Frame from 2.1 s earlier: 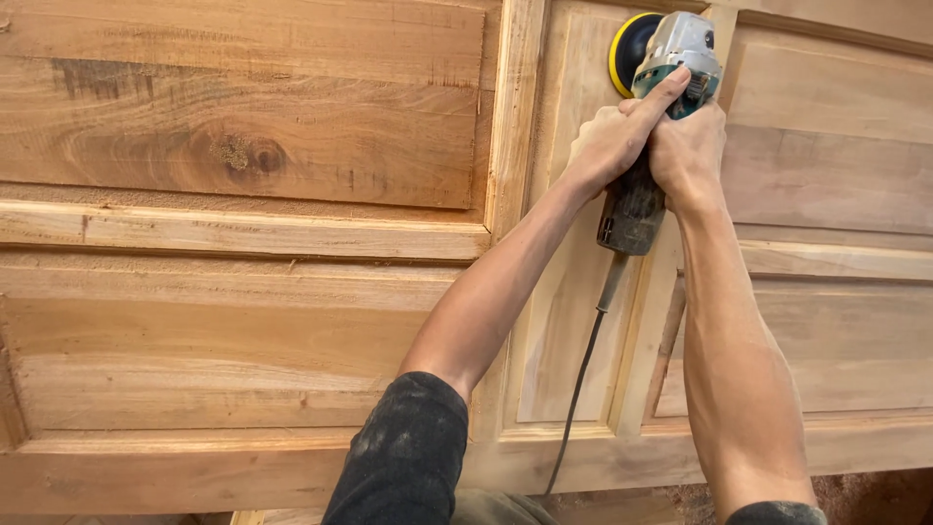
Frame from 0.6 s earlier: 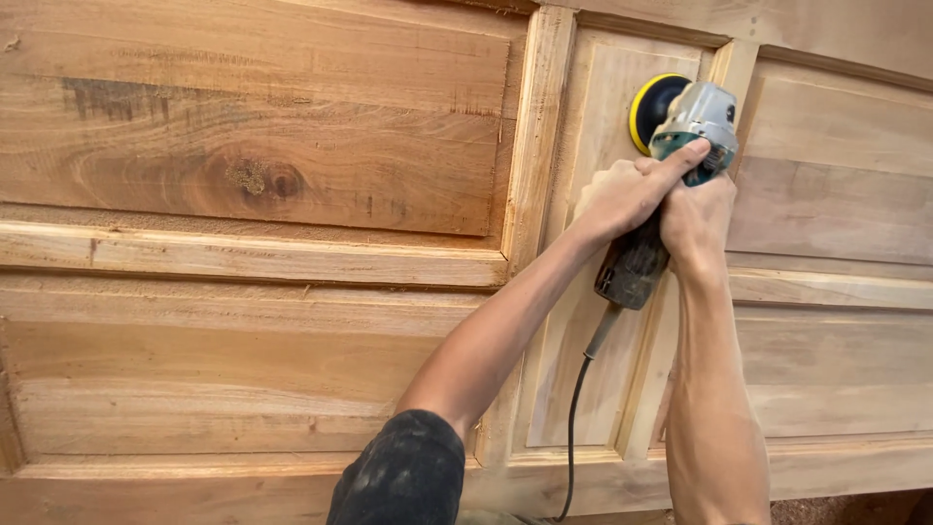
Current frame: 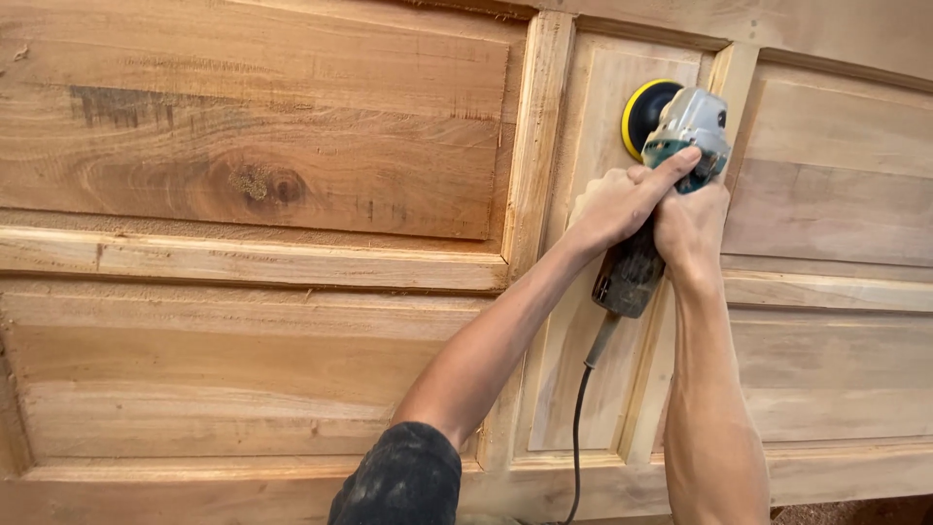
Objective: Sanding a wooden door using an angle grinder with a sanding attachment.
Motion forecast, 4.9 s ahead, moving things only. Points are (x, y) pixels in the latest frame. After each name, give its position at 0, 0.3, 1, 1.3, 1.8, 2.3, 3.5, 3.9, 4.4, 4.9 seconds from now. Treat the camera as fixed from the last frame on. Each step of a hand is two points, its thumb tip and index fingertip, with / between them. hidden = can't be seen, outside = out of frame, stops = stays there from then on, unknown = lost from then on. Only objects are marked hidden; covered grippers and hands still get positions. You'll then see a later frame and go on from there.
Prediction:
angle grinder with yellow sanding pad: (663, 190) (656, 149) (640, 157) (610, 140) (578, 204) (574, 306) (574, 208) (584, 197) (573, 191) (539, 344)
left hand: (687, 158)/(667, 222) (699, 106)/(662, 157) (659, 120)/(641, 180) (622, 104)/(614, 149) (586, 179)/(583, 228) (597, 290)/(576, 316) (599, 180)/(576, 197) (609, 168)/(577, 190) (609, 158)/(575, 189) (560, 337)/(532, 355)
right hand: (648, 172)/(653, 190) (658, 111)/(647, 140) (615, 134)/(628, 137) (579, 120)/(597, 119) (547, 181)/(570, 185) (550, 284)/(572, 281) (561, 185)/(579, 193) (564, 169)/(584, 178) (558, 165)/(576, 173) (521, 328)/(548, 326)

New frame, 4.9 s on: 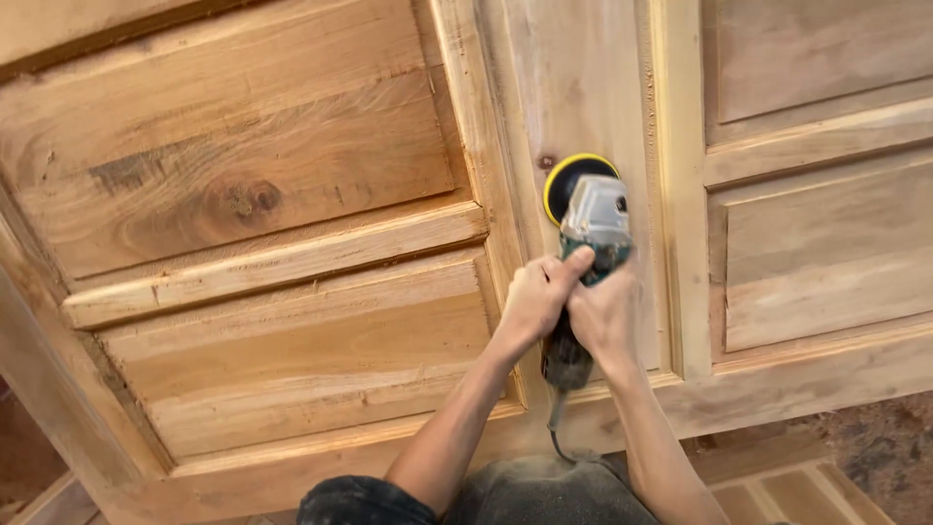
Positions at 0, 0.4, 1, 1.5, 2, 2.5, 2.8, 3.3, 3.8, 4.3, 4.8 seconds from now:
angle grinder with yellow sanding pad: (583, 271) (641, 120) (615, 26) (576, 52) (618, 303) (642, 437) (675, 466) (735, 492) (581, 499) (627, 478) (656, 487)
left hand: (601, 258)/(584, 286) (661, 82)/(639, 109) outside/(613, 3) (543, 1)/(569, 44) (617, 305)/(613, 324) (649, 435)/(636, 423) (688, 475)/(674, 449) (751, 487)/(737, 457) (555, 507)/(572, 455) (615, 489)/(629, 433) (668, 514)/(675, 460)
right hand: (556, 258)/(592, 250) (609, 97)/(666, 96) (588, 2)/(628, 18) (557, 34)/(588, 29) (576, 276)/(619, 252) (611, 436)/(651, 428) (644, 466)/(685, 453) (703, 494)/(740, 475) outside/(588, 477) (599, 495)/(624, 458) (624, 495)/(647, 463)

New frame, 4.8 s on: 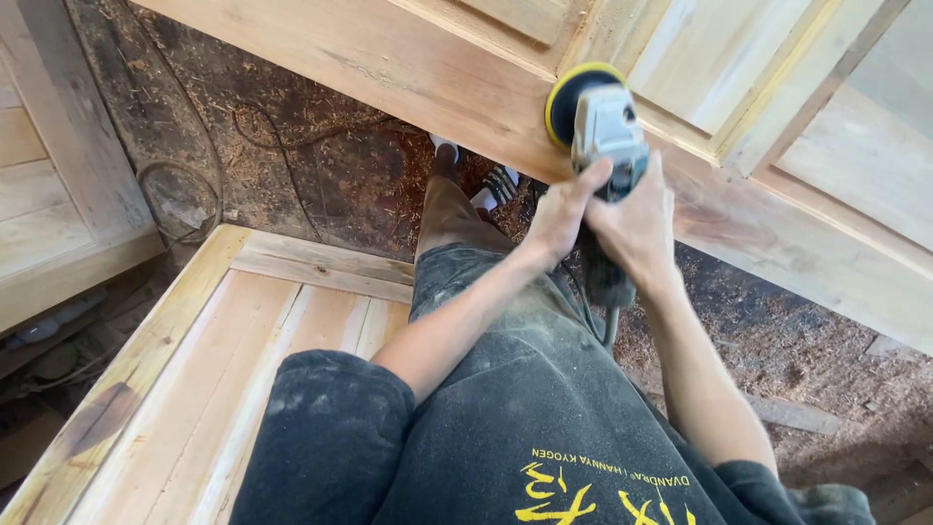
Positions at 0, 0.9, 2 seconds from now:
angle grinder with yellow sanding pad: (606, 184) (638, 122) (601, 197)
left hand: (634, 164)/(624, 191) (642, 99)/(650, 128) (625, 180)/(620, 210)
right hand: (570, 177)/(606, 166) (605, 127)/(645, 94) (564, 196)/(604, 182)

